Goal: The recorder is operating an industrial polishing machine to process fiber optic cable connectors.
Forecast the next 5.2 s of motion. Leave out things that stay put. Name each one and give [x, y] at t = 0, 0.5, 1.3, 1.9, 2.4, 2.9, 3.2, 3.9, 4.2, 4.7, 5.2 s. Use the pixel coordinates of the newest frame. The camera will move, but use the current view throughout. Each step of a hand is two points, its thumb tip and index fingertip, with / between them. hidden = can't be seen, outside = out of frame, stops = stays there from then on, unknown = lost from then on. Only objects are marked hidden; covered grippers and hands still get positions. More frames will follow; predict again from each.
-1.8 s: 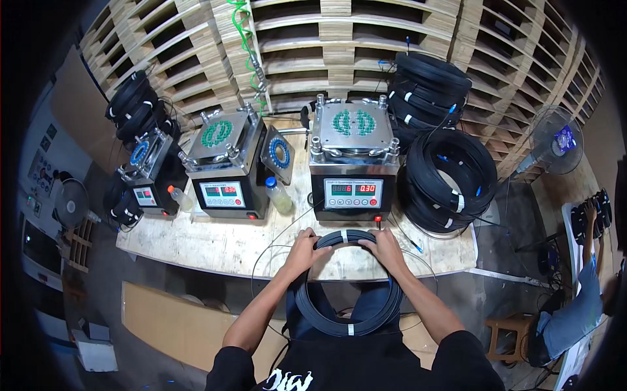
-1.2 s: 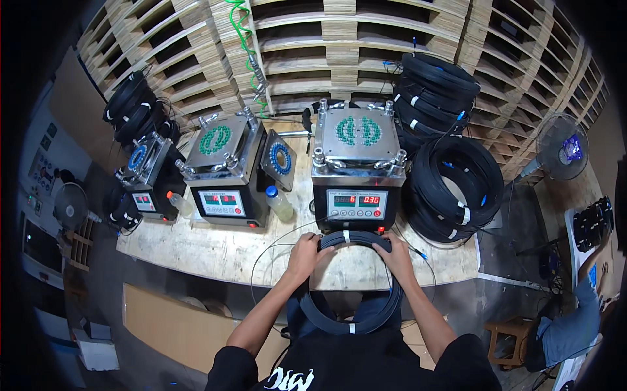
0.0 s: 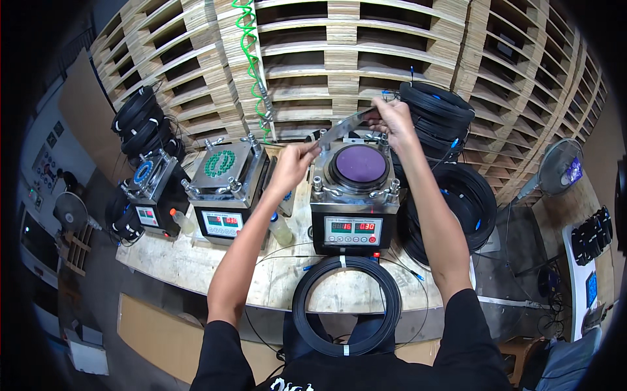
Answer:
square metal fixture plate with green sockets: [345, 127] [331, 129] [317, 125] [317, 125] [317, 125] [325, 124] stops
metal spray gun on green hose: [266, 108] [266, 108] [265, 104] [262, 87] [352, 126] [384, 152] [379, 158] [407, 153] [350, 135] [358, 110] [381, 108]
left hand: [322, 152]/[320, 146] [319, 157]/[316, 158] [274, 111]/[277, 99] [255, 72]/[261, 69] [333, 98]/[351, 93] [318, 156]/[315, 148] [316, 156]/[312, 157] [318, 157]/[314, 154] stops
right hand: [374, 97]/[371, 110] [342, 95]/[347, 108] [413, 151]/[417, 163] [432, 159]/[432, 165] [340, 125]/[320, 123] [369, 161]/[359, 153] [366, 164]/[357, 157] [397, 158]/[389, 151] [351, 144]/[342, 135] [359, 109]/[351, 104] [370, 119]/[363, 115]

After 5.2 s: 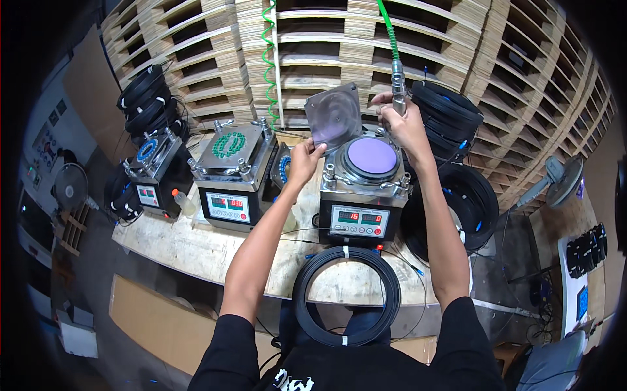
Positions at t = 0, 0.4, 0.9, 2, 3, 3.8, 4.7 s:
metal spray gun on green hose: [399, 100] [436, 131] [465, 161] [419, 126] [430, 124] [456, 140] [309, 90]
round purple polishing pad: [371, 155] [371, 155] [378, 157] [345, 130] [348, 132] [371, 158] [370, 157]
left hand: [324, 146]/[322, 141] [347, 143]/[341, 130] [375, 174]/[380, 160] [343, 144]/[338, 117] [339, 140]/[333, 116] [359, 174]/[374, 161] [313, 61]/[318, 59]
right hand: [381, 111]/[374, 107] [415, 141]/[408, 136] [430, 166]/[424, 161] [396, 128]/[390, 122] [406, 130]/[400, 126] [437, 132]/[429, 128] [383, 153]/[380, 149]

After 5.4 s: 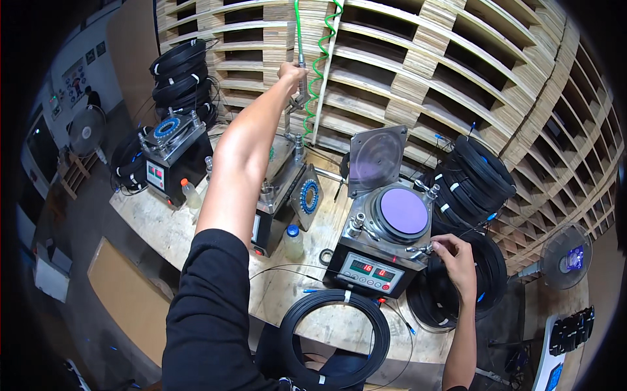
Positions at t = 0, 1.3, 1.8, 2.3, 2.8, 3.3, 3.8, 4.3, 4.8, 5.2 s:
metal spray gun on green hose: [302, 86] [402, 168] stops
clear plastic bottle with blue cap: [294, 243] [325, 199] [388, 203] [428, 206] [380, 196] [393, 198] [403, 193] [303, 230] [297, 245] [301, 253]
left hand: [312, 71]/[305, 69] [334, 218]/[331, 187] [372, 183]/[392, 182] [415, 190]/[414, 187] [362, 178]/[367, 176] [376, 175]/[377, 176] [381, 176]/[383, 173] [312, 230]/[299, 209] [309, 240]/[296, 209] [350, 190]/[346, 181]
right hand: [435, 246]/[434, 243] [432, 238]/[427, 234] [428, 239]/[423, 234] [428, 239]/[423, 233] [428, 239]/[422, 235] [428, 239]/[422, 235] [428, 239]/[424, 235] [434, 236]/[429, 232] [434, 238]/[429, 234] [409, 150]/[405, 147]

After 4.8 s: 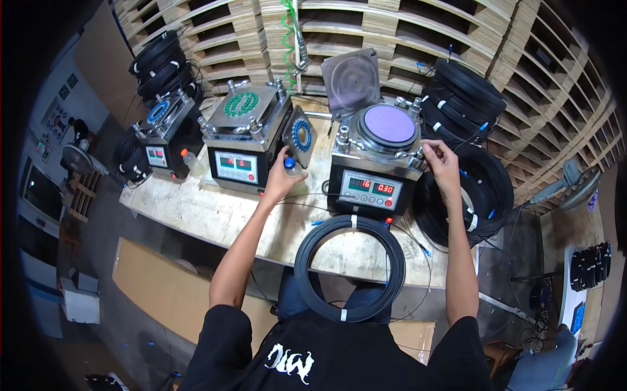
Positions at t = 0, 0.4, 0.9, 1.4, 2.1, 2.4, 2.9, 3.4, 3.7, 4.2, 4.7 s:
square metal fixture plate with green sockets: [352, 82] [349, 80] [355, 89] [392, 105] [384, 117] [385, 114] [381, 122] stops
left hand: [307, 174]/[289, 148] [335, 117]/[330, 111] [342, 114]/[342, 105] [358, 107]/[353, 95] [351, 119]/[349, 106] [350, 113]/[348, 100] [350, 121]/[347, 110] [327, 130]/[327, 119] [321, 221]/[320, 212] [328, 221]/[323, 212] [326, 240]/[322, 223]
right hand: [425, 146]/[420, 145] [379, 66]/[376, 66] [364, 56]/[378, 72] [418, 108]/[420, 98] [407, 124]/[413, 112] [409, 123]/[414, 112] [406, 128]/[411, 120] [426, 148]/[424, 142] [400, 230]/[399, 226] [401, 233]/[403, 227] [395, 236]/[398, 234]

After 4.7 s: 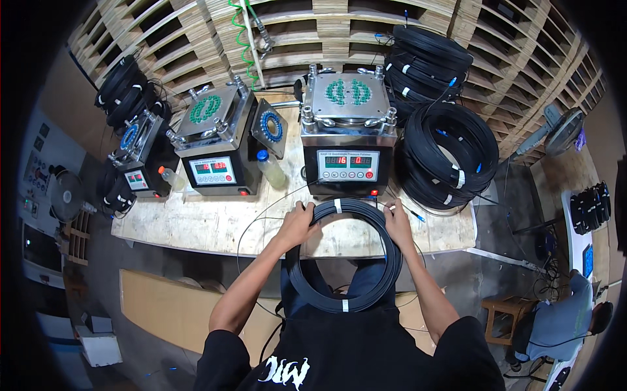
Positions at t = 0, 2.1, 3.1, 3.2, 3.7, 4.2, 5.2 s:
black fiber cable coil with white tape: [343, 255] [197, 145] [202, 148] [202, 148] [193, 145] stops
left hand: [317, 225]/[310, 209] [180, 110]/[184, 104] [174, 91]/[180, 88] [176, 89]/[181, 88] [170, 72]/[172, 69] [194, 67]/[207, 75] [206, 61]/[216, 67]
right hand: [386, 209]/[389, 206] [254, 96]/[260, 95] [232, 71]/[236, 67] [219, 70]/[223, 67] [206, 76]/[209, 80] [202, 69]/[203, 78] [211, 71]/[213, 64]

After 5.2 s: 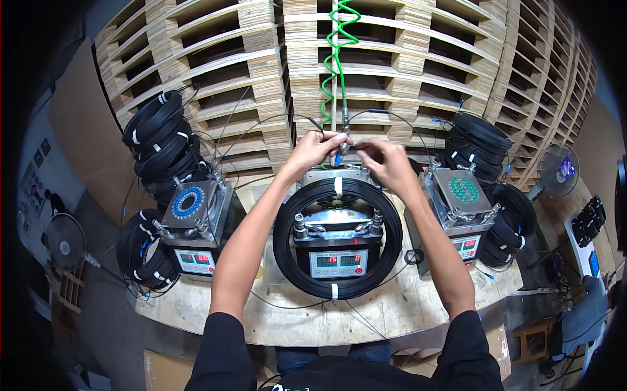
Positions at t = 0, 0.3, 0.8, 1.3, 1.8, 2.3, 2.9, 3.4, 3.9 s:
left hand: [344, 137]/[348, 146] [349, 138]/[356, 144] [321, 150]/[324, 160] [325, 171]/[325, 171] [324, 174]/[322, 173] [327, 175]/[325, 174] [332, 185]/[331, 178] stops
right hand: [362, 153]/[360, 145] [344, 154]/[340, 154] [344, 168]/[349, 170] [343, 175]/[349, 178] [341, 181]/[346, 180] [342, 185]/[346, 180] [345, 186]/[348, 180] [345, 185]/[347, 179] [355, 164]/[348, 159]

